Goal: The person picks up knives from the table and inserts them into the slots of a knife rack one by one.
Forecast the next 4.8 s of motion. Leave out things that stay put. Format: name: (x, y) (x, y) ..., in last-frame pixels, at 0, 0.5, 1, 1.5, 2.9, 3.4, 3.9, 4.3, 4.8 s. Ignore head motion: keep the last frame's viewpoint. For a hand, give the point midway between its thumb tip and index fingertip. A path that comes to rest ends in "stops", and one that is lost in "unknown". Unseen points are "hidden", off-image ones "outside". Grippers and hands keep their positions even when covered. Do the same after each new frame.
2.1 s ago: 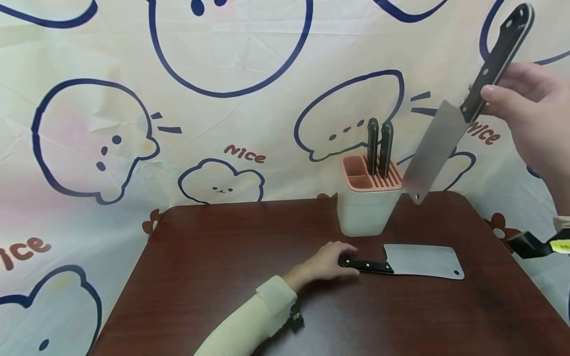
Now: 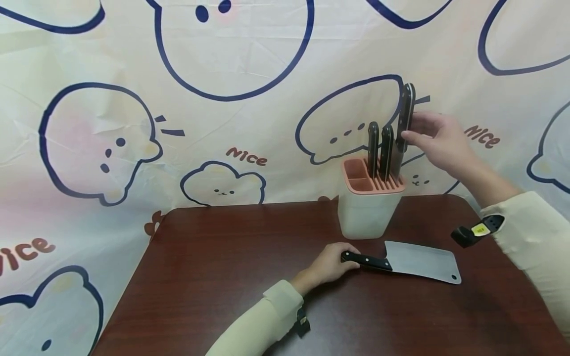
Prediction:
black-handled steel cleaver: (402, 146) (397, 158) (395, 162) (394, 164) (394, 171) (393, 171) (390, 170) (390, 161) (390, 161)
black-handled steel cleaver: (395, 262) (397, 261) (388, 255) (383, 245) (324, 248) (302, 239) (292, 226) (290, 219) (303, 208)
left hand: (354, 261) (353, 256) (346, 247) (339, 235) (305, 205) (292, 196) (281, 184) (279, 173) (296, 162)
right hand: (397, 123) (391, 134) (391, 137) (390, 139) (388, 154) (388, 155) (390, 156) (400, 146) (383, 152)

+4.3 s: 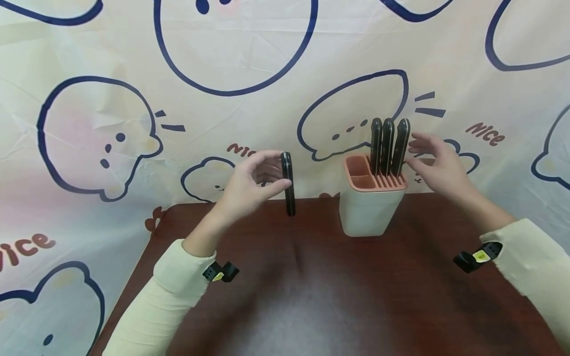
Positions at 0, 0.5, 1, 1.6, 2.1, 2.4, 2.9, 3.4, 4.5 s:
black-handled steel cleaver: (292, 218) (305, 206) (324, 200) (338, 195) (343, 196) (353, 201) (376, 209) (410, 203) (469, 153)
left hand: (281, 170) (298, 159) (318, 151) (337, 144) (343, 142) (337, 135) (329, 152) (337, 165) (346, 171)
right hand: (404, 143) (387, 149) (346, 164) (334, 170) (339, 169) (348, 171) (375, 179) (415, 177) (480, 119)

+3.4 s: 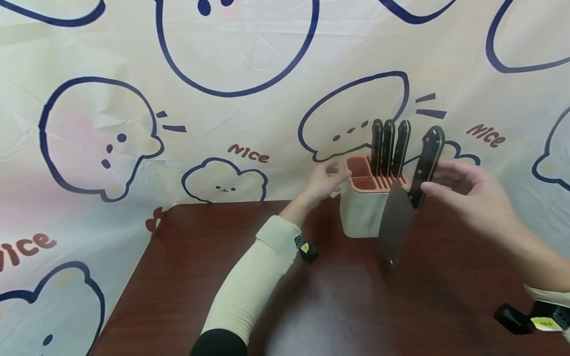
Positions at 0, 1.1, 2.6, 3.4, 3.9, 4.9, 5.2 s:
black-handled steel cleaver: (411, 204) (469, 155) (439, 112) (419, 134) (414, 151) (406, 175) (405, 177)
right hand: (416, 178) (481, 121) (450, 80) (422, 105) (415, 123) (409, 150) (405, 156)

